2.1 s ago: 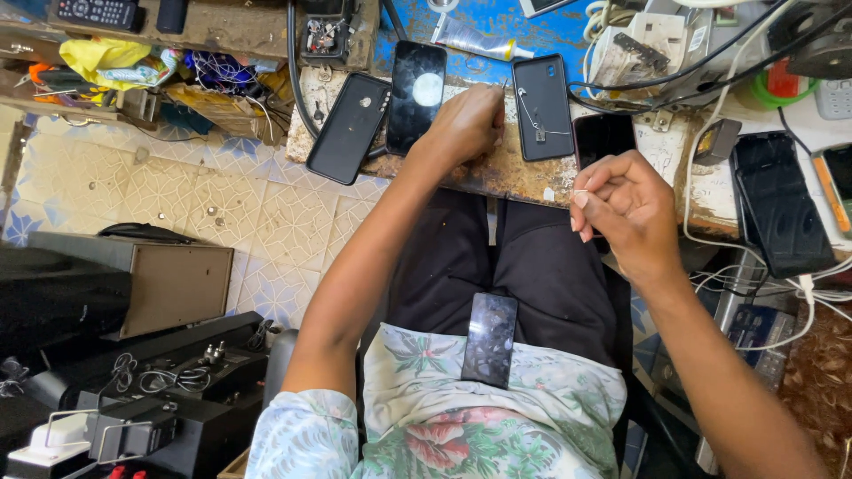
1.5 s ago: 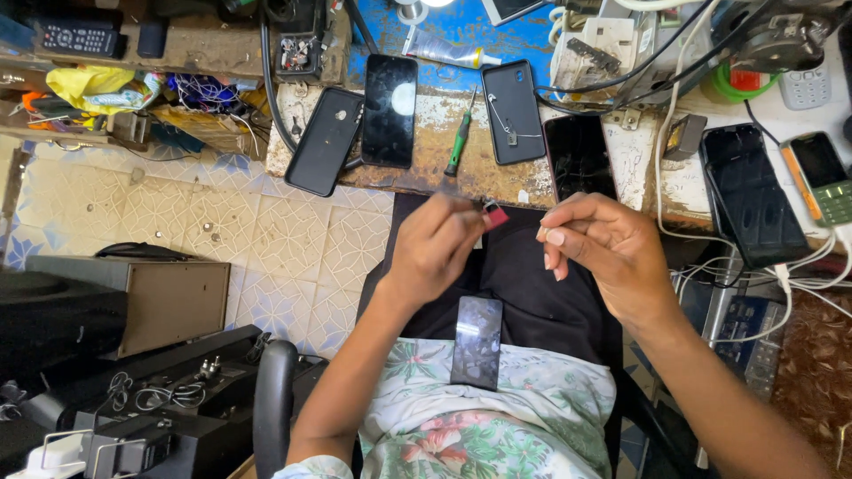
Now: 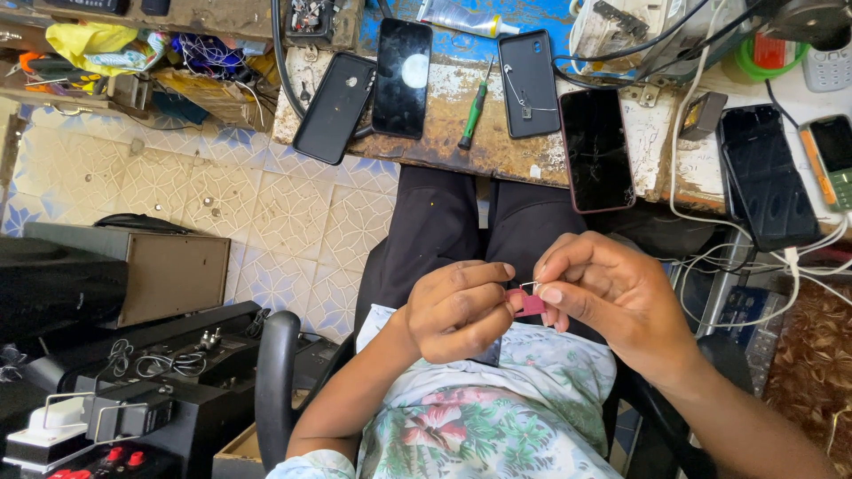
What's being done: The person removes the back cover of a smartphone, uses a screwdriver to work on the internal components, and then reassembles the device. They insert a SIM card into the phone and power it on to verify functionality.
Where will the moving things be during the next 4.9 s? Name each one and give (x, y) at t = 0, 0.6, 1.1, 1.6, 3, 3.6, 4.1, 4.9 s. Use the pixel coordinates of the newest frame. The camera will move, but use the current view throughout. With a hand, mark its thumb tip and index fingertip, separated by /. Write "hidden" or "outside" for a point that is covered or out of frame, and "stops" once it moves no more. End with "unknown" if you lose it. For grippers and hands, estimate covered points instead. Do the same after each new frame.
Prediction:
red SIM tray: (528, 302) (519, 285) (515, 279) (524, 273) (513, 267) (514, 264) (525, 247) (521, 245)
white SIM card: (537, 287) (545, 285) (529, 288) (530, 285) (519, 280) (507, 277) (515, 257) (512, 257)
left hand: (526, 287)/(510, 318) (519, 298)/(508, 261) (502, 274)/(507, 261) (508, 277)/(512, 263) (509, 274)/(505, 214) (506, 263)/(491, 199) (511, 262)/(509, 236) (508, 264)/(509, 254)
right hand: (548, 292)/(541, 282) (555, 288)/(554, 277) (542, 298)/(535, 285) (532, 292)/(533, 262) (528, 276)/(523, 275) (518, 281)/(512, 283) (521, 263)/(519, 265) (522, 257)/(518, 258)

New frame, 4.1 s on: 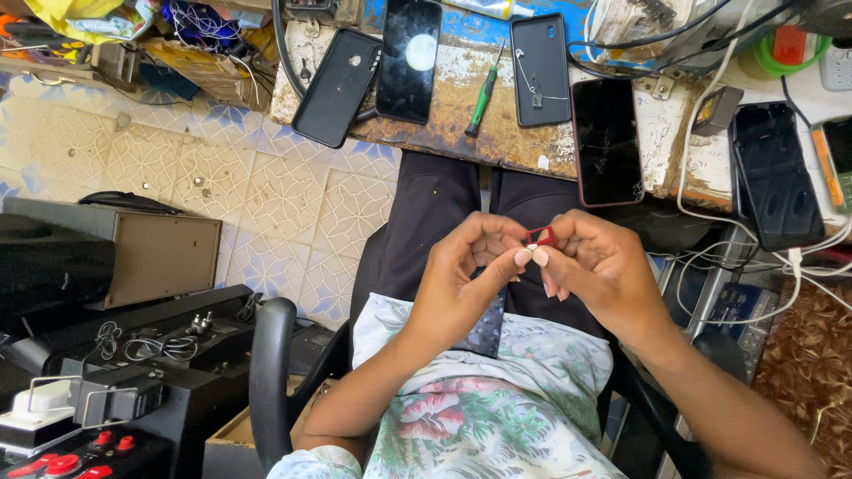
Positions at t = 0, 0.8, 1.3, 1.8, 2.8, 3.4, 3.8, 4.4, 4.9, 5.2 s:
black smartphone with smudged screen: (485, 326) (485, 326) (485, 326) (485, 326) (485, 326) (485, 326) (489, 308) (481, 318) (448, 270) (456, 265)
red SIM tray: (541, 238) (536, 236) (534, 243) (540, 245) (537, 244) (549, 234) (576, 226) (570, 241) (514, 300) (494, 312)
white SIM card: (530, 249) (526, 248) (523, 249) (530, 256) (526, 255) (536, 246) (562, 239) (557, 254) (505, 311) (485, 322)
left hand: (526, 254)/(525, 227) (523, 256)/(523, 246) (519, 252)/(520, 243) (526, 257)/(528, 250) (521, 260)/(521, 258) (518, 244)/(521, 238) (497, 280)/(502, 269) (479, 312)/(487, 301) (458, 264)/(461, 266) (465, 263)/(465, 260)
right hand: (535, 255)/(533, 256) (537, 249)/(531, 250) (532, 255)/(527, 248) (534, 257)/(530, 256) (532, 257)/(526, 255) (543, 247)/(539, 249) (570, 242)/(568, 242) (561, 249)/(564, 254) (507, 313)/(509, 315) (488, 323)/(489, 324)

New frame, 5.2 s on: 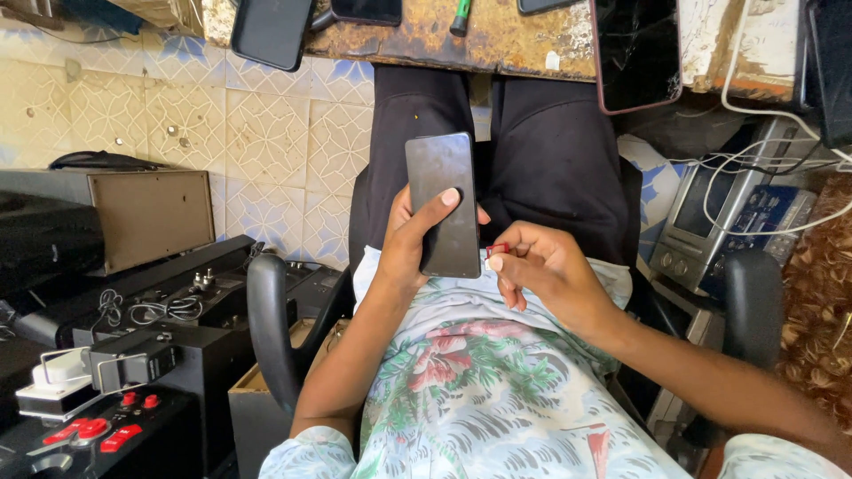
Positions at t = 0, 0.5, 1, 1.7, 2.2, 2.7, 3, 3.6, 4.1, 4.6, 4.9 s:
black smartphone with smudged screen: (443, 205) (454, 202) (452, 202) (457, 209) (456, 205) (451, 204) (453, 205) (459, 207) (467, 210) (474, 231) (467, 233)
left hand: (458, 197)/(459, 193) (471, 200)/(467, 198) (466, 199)/(466, 200) (464, 206)/(469, 207) (471, 201)/(468, 203) (465, 198)/(467, 198) (469, 197)/(469, 196) (484, 201)/(481, 195) (492, 210)/(488, 201) (491, 222)/(483, 222) (486, 223)/(478, 225)
right hand: (491, 263)/(492, 263) (495, 260)/(492, 259) (496, 260)/(493, 258) (498, 266)/(498, 264) (494, 261)/(493, 258) (494, 251)/(490, 255) (493, 251)/(493, 255) (502, 258)/(500, 267) (500, 265)/(499, 274) (501, 294)/(505, 287) (493, 293)/(504, 279)

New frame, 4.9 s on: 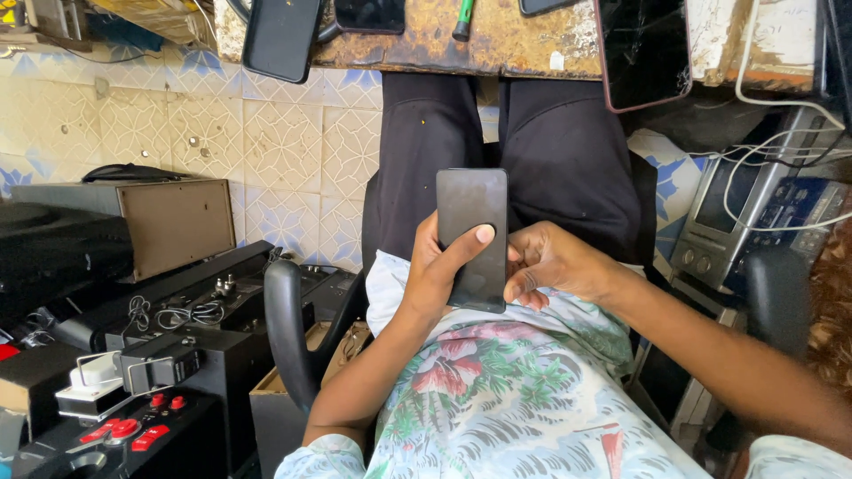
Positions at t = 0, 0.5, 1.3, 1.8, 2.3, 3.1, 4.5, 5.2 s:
black smartphone with smudged screen: (473, 239) (507, 270) (508, 241) (526, 250) (533, 251) (533, 248) (562, 194) (573, 174)
black phone back cover: (547, 7) (547, 7) (547, 7) (547, 7) (547, 7) (547, 7) outside outside
left hand: (493, 229)/(485, 231) (529, 273)/(529, 265) (491, 210)/(492, 201) (510, 222)/(518, 215) (478, 211)/(530, 202) (477, 208)/(537, 194) outside outside
right hand: (503, 298)/(514, 283) (535, 215)/(518, 223) (547, 241)/(499, 234) (562, 227)/(499, 243) (577, 206)/(487, 257) (578, 201)/(485, 261) (615, 157)/(514, 199) (619, 140)/(527, 181)

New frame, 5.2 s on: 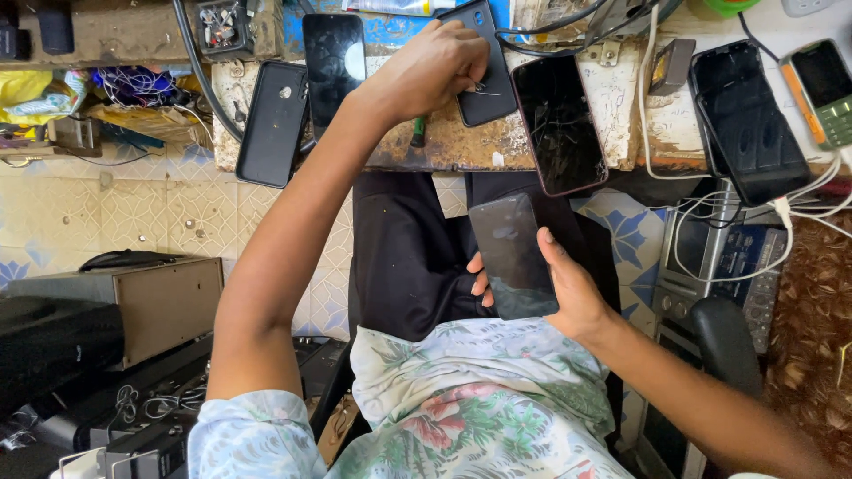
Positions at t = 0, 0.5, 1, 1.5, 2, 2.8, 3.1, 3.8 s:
black smartphone with smudged screen: (514, 257) (518, 238) (513, 241) (514, 245) (516, 245) (512, 265) (511, 266) (524, 234)
small metal SIM ejector pin: hidden hidden (408, 42) (392, 8) hidden hidden hidden hidden
left hand: (461, 79)/(468, 79) (388, 60)/(393, 59) (389, 43)/(405, 34) (383, 20)/outside (399, 1)/outside outside unknown
right hand: (544, 229)/(478, 263) (546, 212)/(486, 230) (538, 213)/(479, 241) (537, 218)/(481, 239) (538, 218)/(484, 236) (527, 234)/(474, 269) (528, 240)/(478, 266) (549, 217)/(499, 230)

